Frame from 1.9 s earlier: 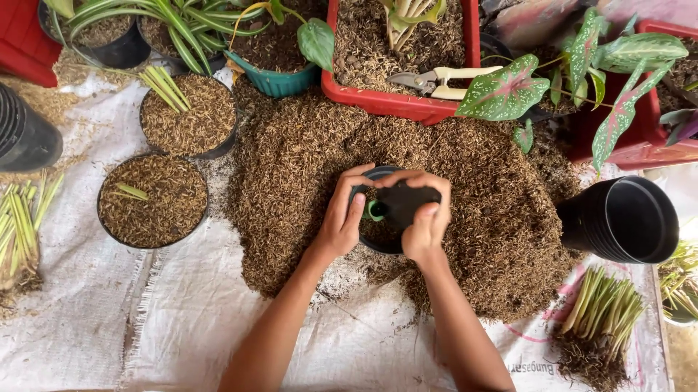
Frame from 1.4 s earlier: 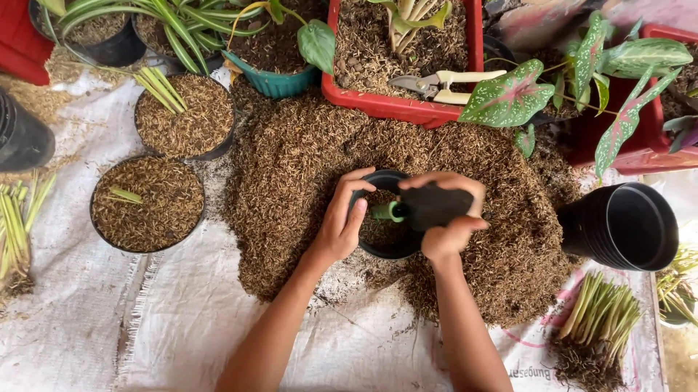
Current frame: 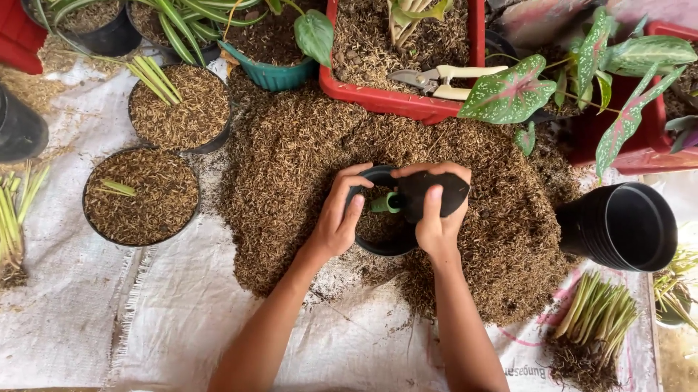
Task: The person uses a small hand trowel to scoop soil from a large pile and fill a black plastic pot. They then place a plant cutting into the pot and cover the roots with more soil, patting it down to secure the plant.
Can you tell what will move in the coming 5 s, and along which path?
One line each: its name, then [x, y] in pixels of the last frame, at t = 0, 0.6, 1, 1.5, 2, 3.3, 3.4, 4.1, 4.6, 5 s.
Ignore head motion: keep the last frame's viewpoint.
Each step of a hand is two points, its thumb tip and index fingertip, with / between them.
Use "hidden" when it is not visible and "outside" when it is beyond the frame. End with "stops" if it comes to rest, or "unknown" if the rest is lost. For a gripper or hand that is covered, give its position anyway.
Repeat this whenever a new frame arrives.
hand trowel with black blade and green handle: [420, 197] [417, 196] [435, 196] [443, 200] [424, 203] [423, 206] [437, 211] [526, 200] [485, 189] [474, 192]
right hand: [446, 191]/[439, 172] [415, 191]/[431, 176] [426, 179]/[449, 173] [432, 177]/[450, 176] [407, 182]/[427, 179] [398, 189]/[418, 180] [409, 190]/[427, 181] [498, 188]/[553, 134] [480, 195]/[514, 153] [489, 170]/[516, 150]

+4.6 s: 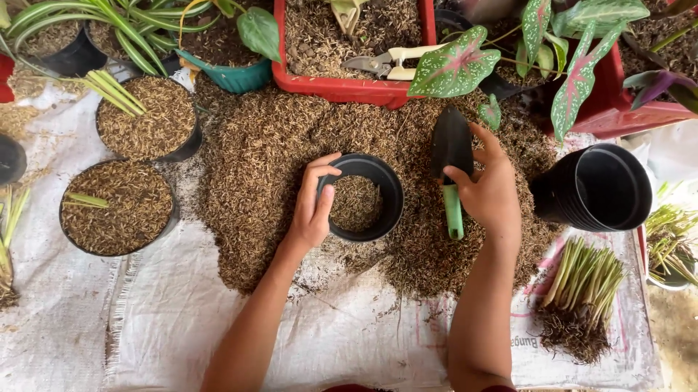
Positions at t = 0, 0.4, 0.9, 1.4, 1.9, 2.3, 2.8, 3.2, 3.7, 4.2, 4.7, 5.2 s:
small bunch of green stalk cuttings with roots: hidden hidden hidden hidden hidden hidden hidden [585, 284] [601, 282] [599, 276] [497, 177] [381, 159]
left hand: [332, 181]/[344, 174] [333, 181]/[342, 174] [332, 183]/[341, 175] [330, 182]/[341, 174] [344, 181]/[349, 175] [340, 188]/[343, 179] [343, 191]/[344, 182] [343, 191]/[342, 182] [342, 192]/[341, 183] [341, 192]/[341, 182] [347, 182]/[349, 175] [346, 185]/[349, 178]
right hand: [447, 172]/[475, 127] [453, 146]/[476, 123] [353, 166]/[355, 151] [347, 177]/[353, 158] [424, 243]/[420, 228] [517, 275]/[520, 270] [538, 299]/[559, 299] [553, 304]/[562, 300] [572, 307]/[568, 291] [568, 303]/[561, 288] [453, 227]/[458, 208] [379, 186]/[378, 167]

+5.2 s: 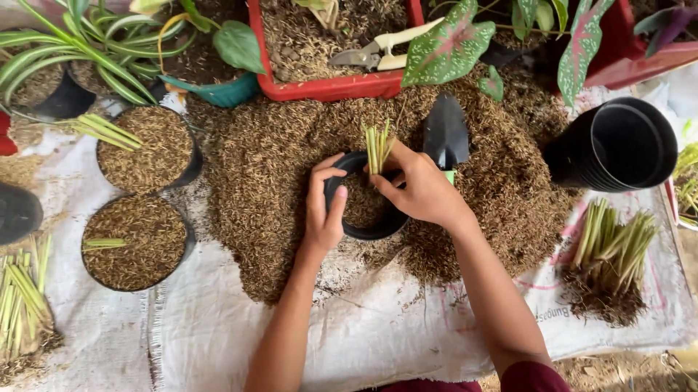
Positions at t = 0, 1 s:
small bunch of green stalk cuttings with roots: [377, 152] [391, 180]
right hand: [378, 181]/[375, 161] [376, 197]/[368, 187]

